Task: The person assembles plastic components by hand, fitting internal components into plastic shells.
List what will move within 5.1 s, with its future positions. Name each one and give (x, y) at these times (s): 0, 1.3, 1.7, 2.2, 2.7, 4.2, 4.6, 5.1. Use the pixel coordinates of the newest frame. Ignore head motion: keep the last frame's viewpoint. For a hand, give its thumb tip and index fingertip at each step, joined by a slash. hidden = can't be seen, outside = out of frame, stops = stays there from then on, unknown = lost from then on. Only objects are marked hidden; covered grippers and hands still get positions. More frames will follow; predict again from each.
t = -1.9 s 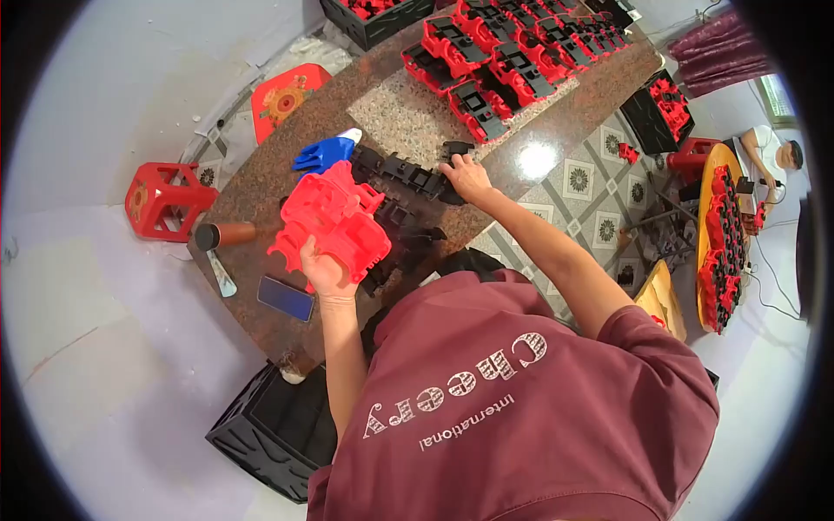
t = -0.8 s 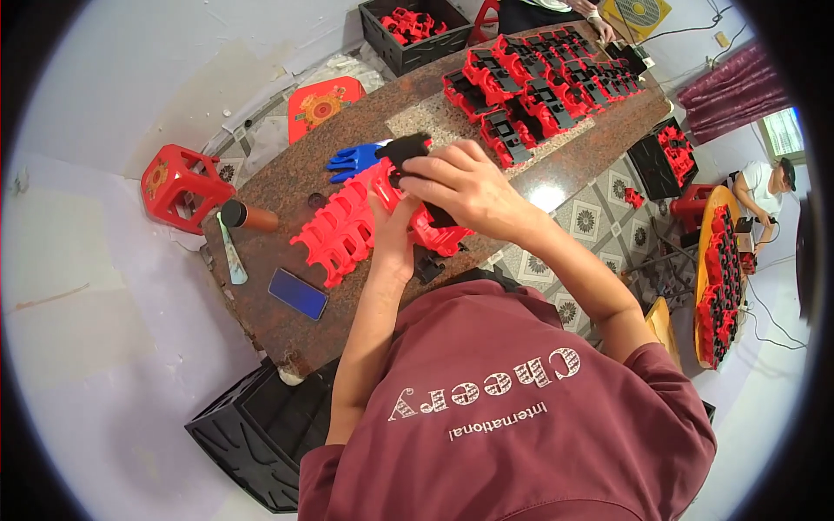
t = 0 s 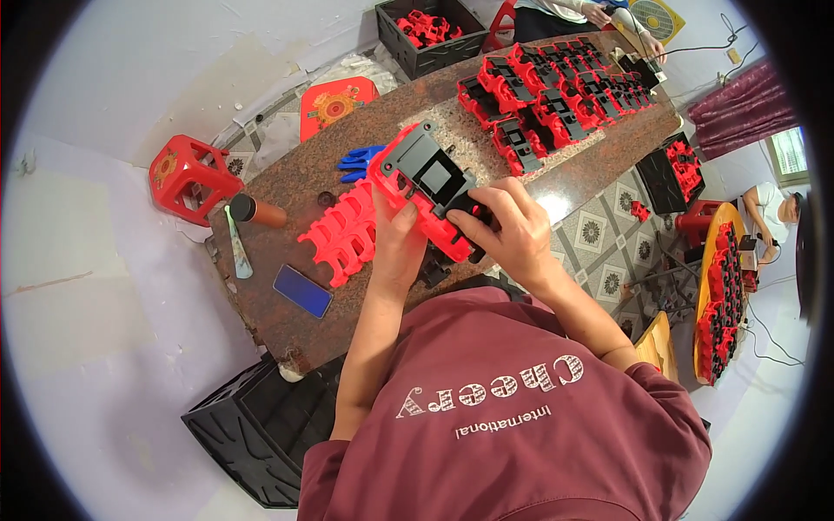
red plastic shell: (417, 198) (445, 218) (448, 212) (471, 163) (450, 115) stops
black plastic insert: (437, 180) (447, 220) (446, 216) (473, 161) (450, 113) (456, 106) stops
red plastic shell: hidden hidden hidden hidden hidden (398, 186) (397, 198) (416, 179)
left hand: (415, 204)/(398, 160) (419, 196)/(419, 165) (395, 189)/(418, 179) (471, 162)/(444, 147) (449, 112)/(426, 107) (465, 202)/(442, 177) (411, 257)/(384, 223) (405, 250)/(371, 222)
right hand: (456, 217)/(477, 197) (462, 167)/(477, 128) (453, 191)/(446, 170) (485, 181)/(478, 176) (490, 222)/(486, 218) (455, 146)/(454, 150) (409, 210)/(411, 195) (441, 174)/(440, 164)

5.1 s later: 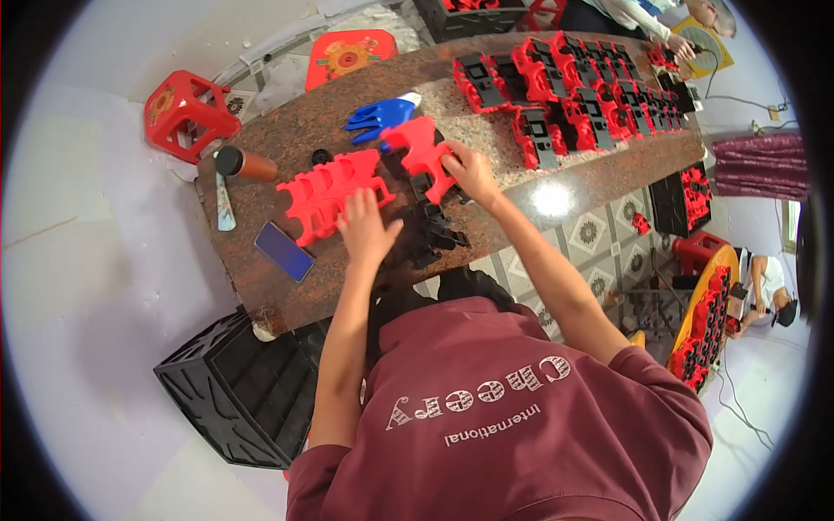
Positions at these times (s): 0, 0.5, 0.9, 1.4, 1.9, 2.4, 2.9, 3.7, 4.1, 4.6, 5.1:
red plastic shell: (422, 156) (417, 254) (360, 254) (399, 211) (389, 203) (390, 209) (406, 202) (439, 217) (446, 200) (434, 186) (497, 177)
black plastic insert: (448, 165) (447, 164) (422, 151) (403, 192) (437, 221) (421, 207) (425, 195) (442, 225) (444, 216) (419, 198) (498, 174)
left hand: (397, 224)/(365, 190) (407, 261)/(393, 224) (334, 250)/(354, 236) (362, 198)/(389, 180) (361, 188)/(365, 164) (369, 196)/(377, 157) (390, 200)/(379, 154) (428, 219)/(411, 167) (431, 186)/(419, 144) (395, 178)/(411, 160) (502, 175)/(460, 158)
right hand: (451, 152)/(452, 140) (429, 147)/(431, 142) (422, 150)/(416, 132) (479, 198)/(471, 176) (451, 259)/(441, 242) (443, 257)/(414, 236) (440, 261)/(424, 237) (468, 177)/(457, 148) (448, 196)/(448, 155) (458, 238)/(469, 186) (504, 196)/(504, 195)

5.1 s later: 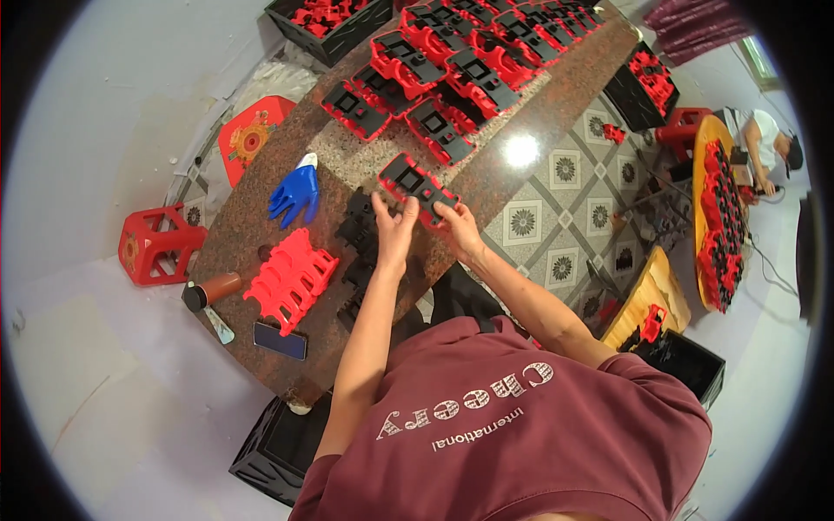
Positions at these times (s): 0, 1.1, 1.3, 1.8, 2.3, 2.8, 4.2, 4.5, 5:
red plastic shell: (417, 193) (397, 162) stops
black plastic insert: (418, 189) (398, 160) stops
red plastic shell: (310, 258) (310, 258) (310, 258) (309, 242) (358, 352) (319, 320) (281, 344) (278, 337) (330, 318)
black plastic insert: (365, 211) (384, 212) (376, 209) (373, 216) (373, 216) (371, 207) (297, 334) (289, 331) (332, 321)
left hand: (412, 197)/(376, 193) (341, 285)/(314, 272) (327, 296)/(299, 283) (319, 291)/(299, 271) (361, 358)/(353, 298) (294, 318)/(314, 294) (264, 304)/(271, 265) (279, 308)/(263, 262) (314, 290)/(307, 255)
right hand: (435, 205)/(439, 201) (412, 208)/(408, 193) (398, 201)/(401, 184) (337, 237)/(325, 222) (360, 319)/(354, 322) (376, 204)/(381, 191) (348, 346)/(328, 344) (342, 342)/(316, 341) (297, 265)/(300, 249)

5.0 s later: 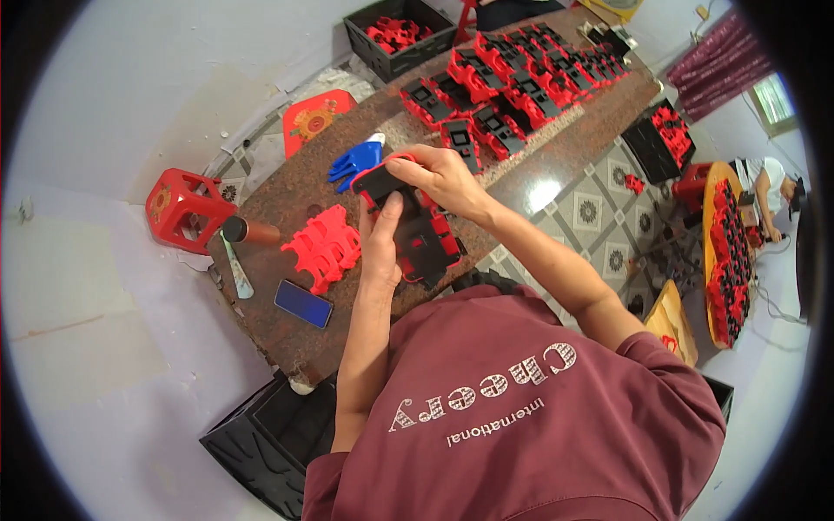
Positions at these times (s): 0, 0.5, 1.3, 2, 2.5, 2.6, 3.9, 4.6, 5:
red plastic shell: (460, 145) (460, 145) (460, 145) (478, 153) stops
black plastic insert: (463, 143) (463, 143) (463, 143) (479, 151) stops
red plastic shell: (407, 221) (416, 204) (418, 165) (446, 161) stops
black plastic insert: (408, 224) (417, 203) (418, 163) (448, 160) stops
red plastic shell: (339, 232) (339, 232) (339, 232) (339, 232) (339, 232) (339, 232) (384, 300) (352, 276) (384, 228)
left hand: (395, 198)/(388, 178) (425, 211)/(397, 191) (420, 172)/(395, 165) (456, 163)/(432, 165) (384, 180)/(365, 185) (367, 221)/(355, 225) (387, 328)/(381, 264) (357, 291)/(336, 270) (394, 239)/(372, 214)
right hand: (391, 166)/(387, 167) (437, 233)/(434, 198) (459, 186)/(462, 172) (492, 172)/(494, 169) (462, 224)/(470, 204) (448, 230)/(447, 196) (398, 270)/(414, 283) (426, 208)/(418, 201) (423, 209)/(415, 194)

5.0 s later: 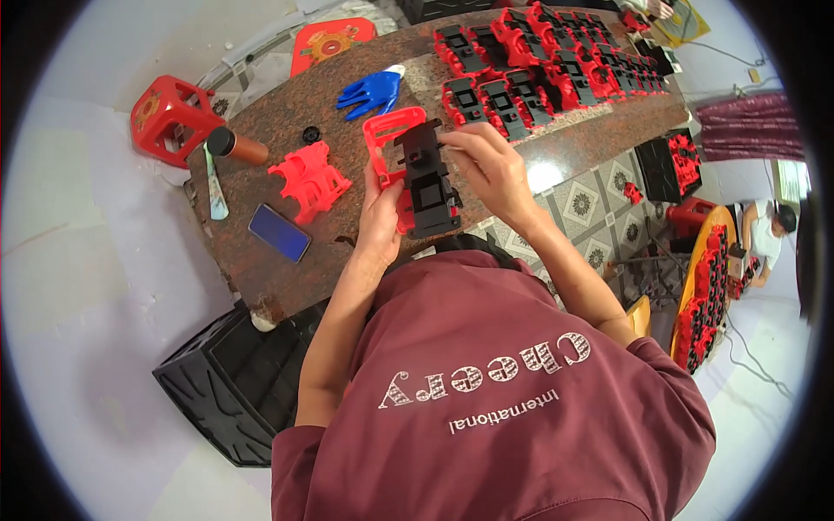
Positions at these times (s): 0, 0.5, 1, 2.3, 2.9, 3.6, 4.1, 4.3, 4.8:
red plastic shell: (396, 167) (399, 156) (409, 158) (413, 157) (521, 98) (539, 101) stops
black plastic insert: (429, 180) (455, 169) (434, 143) (418, 153) (525, 95) (545, 97) stops
left hand: (403, 181)/(382, 148) (398, 177)/(369, 146) (428, 180)/(387, 133) (400, 159)/(392, 141) (532, 111)/(513, 92) (475, 131)/(443, 113) (414, 154)/(383, 142) (354, 190)/(329, 186) (352, 198)/(366, 202)
right hand: (449, 156)/(444, 138) (485, 169)/(491, 146) (440, 168)/(471, 165) (446, 184)/(442, 142) (544, 126)/(543, 114) (564, 122)/(556, 116) (574, 119)/(568, 116) (535, 150)/(549, 139) (449, 214)/(430, 196)

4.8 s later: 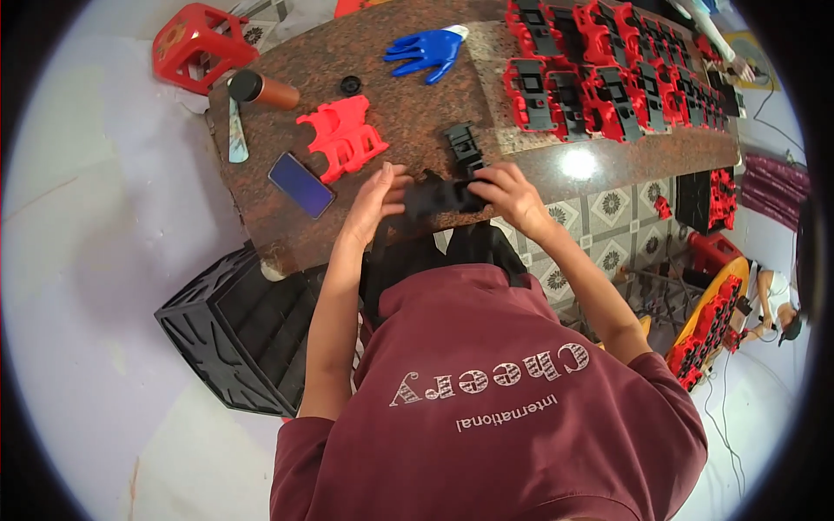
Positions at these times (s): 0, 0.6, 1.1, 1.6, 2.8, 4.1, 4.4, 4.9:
red plastic shell: (354, 128) (354, 128) (390, 106) (391, 255) (425, 182) (444, 153) (436, 151) (470, 182)
black plastic insert: (443, 198) (406, 142) (419, 138) (419, 138) (449, 174) (450, 149) (449, 147) (477, 187)
left hand: (389, 166)/(403, 168) (349, 168)/(323, 145) (353, 163)/(342, 137) (394, 268)/(399, 202) (366, 134)/(455, 131) (378, 81)/(428, 81) (387, 80)/(394, 80) (429, 116)/(453, 105)
right hand: (490, 204)/(475, 182) (414, 158)/(409, 127) (415, 115)/(416, 101) (419, 166)/(422, 170) (477, 232)/(451, 204) (489, 147)/(514, 90) (470, 189)/(468, 161) (475, 134)/(469, 99)

